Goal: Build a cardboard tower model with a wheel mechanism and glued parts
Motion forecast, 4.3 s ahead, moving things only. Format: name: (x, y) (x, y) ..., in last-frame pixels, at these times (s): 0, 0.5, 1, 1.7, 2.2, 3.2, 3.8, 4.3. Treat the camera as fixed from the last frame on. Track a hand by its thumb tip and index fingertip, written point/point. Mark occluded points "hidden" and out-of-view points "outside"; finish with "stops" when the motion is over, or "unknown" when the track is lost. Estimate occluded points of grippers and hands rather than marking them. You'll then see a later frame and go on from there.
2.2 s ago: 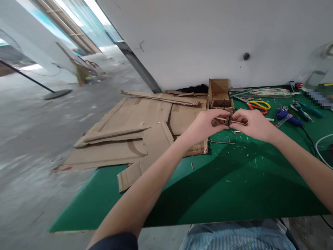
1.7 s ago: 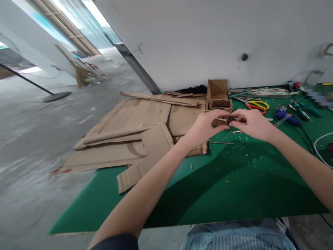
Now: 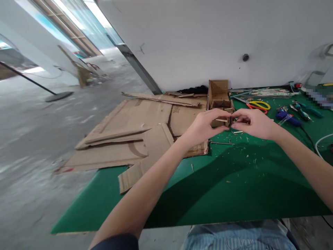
wooden stick axle with cardboard wheel: (231, 121) (230, 120) (210, 97) (220, 106) (224, 111) (224, 110) (224, 109) (226, 116)
thin metal rod: (222, 143) (222, 143) (222, 143) (240, 138) (235, 122) (236, 123) (235, 123) (234, 125)
left hand: (227, 127)/(232, 117) (223, 121)/(225, 121) (202, 102)/(203, 105) (211, 111)/(213, 111) (215, 116)/(218, 117) (217, 115)/(218, 118) (220, 113)/(216, 116) (220, 115)/(220, 120)
right hand: (231, 126)/(229, 121) (232, 124)/(232, 120) (250, 102)/(248, 99) (231, 135)/(233, 137) (231, 126)/(236, 128) (230, 126)/(238, 129) (230, 128)/(234, 129) (228, 129)/(231, 130)

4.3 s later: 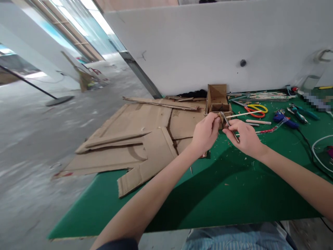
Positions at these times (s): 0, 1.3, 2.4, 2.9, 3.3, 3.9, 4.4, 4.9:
thin metal rod: (231, 128) (226, 126) (229, 124) stops
left hand: (218, 119)/(217, 124) (220, 118)/(221, 128) (225, 124)/(228, 123) (225, 128)/(230, 125) (228, 124)/(229, 123) (226, 128)/(230, 123) (225, 125)/(227, 122) (224, 126)/(228, 123)
right hand: (225, 132)/(228, 134) (225, 122)/(230, 117) (228, 123)/(225, 119) (228, 127)/(226, 127) (229, 122)/(228, 121) (224, 127)/(227, 124) (228, 121)/(228, 120) (225, 123)/(227, 119)

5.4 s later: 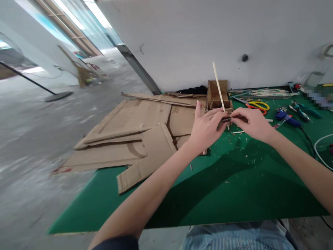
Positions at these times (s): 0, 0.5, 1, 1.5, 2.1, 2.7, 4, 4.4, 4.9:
wooden stick axle with cardboard wheel: (226, 117) (224, 115) (222, 114) (225, 115) (228, 113) (229, 113) (224, 118) (221, 117) (216, 115)
thin metal rod: (229, 119) (229, 115) (258, 118) (243, 157) stops
left hand: (226, 122)/(228, 119) (223, 120)/(224, 117) (221, 120)/(222, 116) (224, 121)/(222, 118) (223, 120)/(226, 117) (221, 115)/(228, 112) (225, 113)/(225, 115) (223, 116)/(220, 124) (219, 114)/(219, 120)
right hand: (232, 120)/(232, 122) (236, 113)/(238, 115) (250, 93)/(253, 101) (231, 128)/(229, 124) (231, 118)/(230, 111) (233, 114)/(229, 111) (229, 123)/(229, 125) (233, 129)/(232, 131) (254, 110)/(255, 110)

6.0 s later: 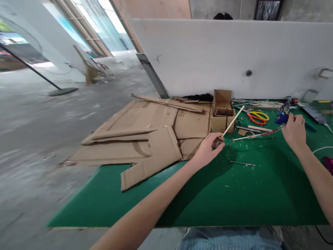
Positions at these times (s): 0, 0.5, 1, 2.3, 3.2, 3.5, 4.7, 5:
wooden stick axle with cardboard wheel: (221, 139) (233, 140) (226, 135) stops
blue hot glue gun: (284, 116) (281, 113) (278, 109) (282, 123) (268, 122) (263, 124) (254, 125) (258, 124)
long translucent glue stick: hidden hidden hidden (255, 139) (243, 131) (245, 132) (219, 175) (223, 174)

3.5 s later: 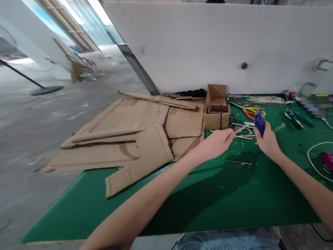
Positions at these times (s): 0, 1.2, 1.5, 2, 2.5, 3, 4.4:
wooden stick axle with cardboard wheel: (239, 137) (239, 137) (239, 137) (239, 137) (228, 133) (221, 135) (212, 129)
blue hot glue gun: (259, 122) (248, 124) (251, 123) (249, 125) (260, 125) (259, 130) (236, 138)
long translucent glue stick: (240, 130) (213, 177) (217, 175) (213, 178) (280, 186) (289, 185) (285, 181)
left hand: (235, 135)/(234, 144) (240, 137)/(237, 141) (239, 136)/(236, 139) (239, 137)/(237, 143) (222, 135)/(223, 128) (215, 138)/(216, 137) (210, 132)/(208, 133)
right hand: (254, 129)/(258, 121) (248, 135)/(250, 122) (250, 134)/(252, 121) (250, 135)/(251, 123) (251, 129)/(256, 129) (249, 134)/(250, 132) (229, 144)/(234, 143)

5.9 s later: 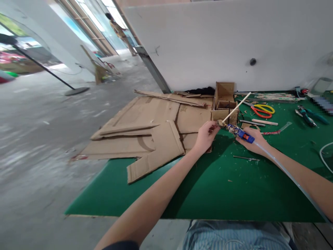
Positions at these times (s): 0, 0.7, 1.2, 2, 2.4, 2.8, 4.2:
wooden stick axle with cardboard wheel: (222, 123) (222, 123) (221, 123) (222, 123) (211, 120) (222, 112) (240, 112)
blue hot glue gun: (243, 135) (243, 135) (242, 135) (254, 124) (270, 118) (266, 118) (273, 99)
long translucent glue stick: (293, 177) (292, 178) (292, 178) (276, 184) (293, 180) (290, 180) (302, 170)
left hand: (219, 127)/(218, 129) (218, 127)/(220, 129) (217, 127)/(218, 133) (217, 127)/(217, 128) (208, 118)/(207, 120) (221, 109)/(223, 112) (234, 124)/(235, 125)
right hand: (236, 139)/(244, 139) (236, 138)/(244, 139) (236, 138)/(240, 138) (245, 126)/(247, 125) (260, 116)/(261, 122) (257, 119)/(254, 126) (252, 105)/(255, 103)

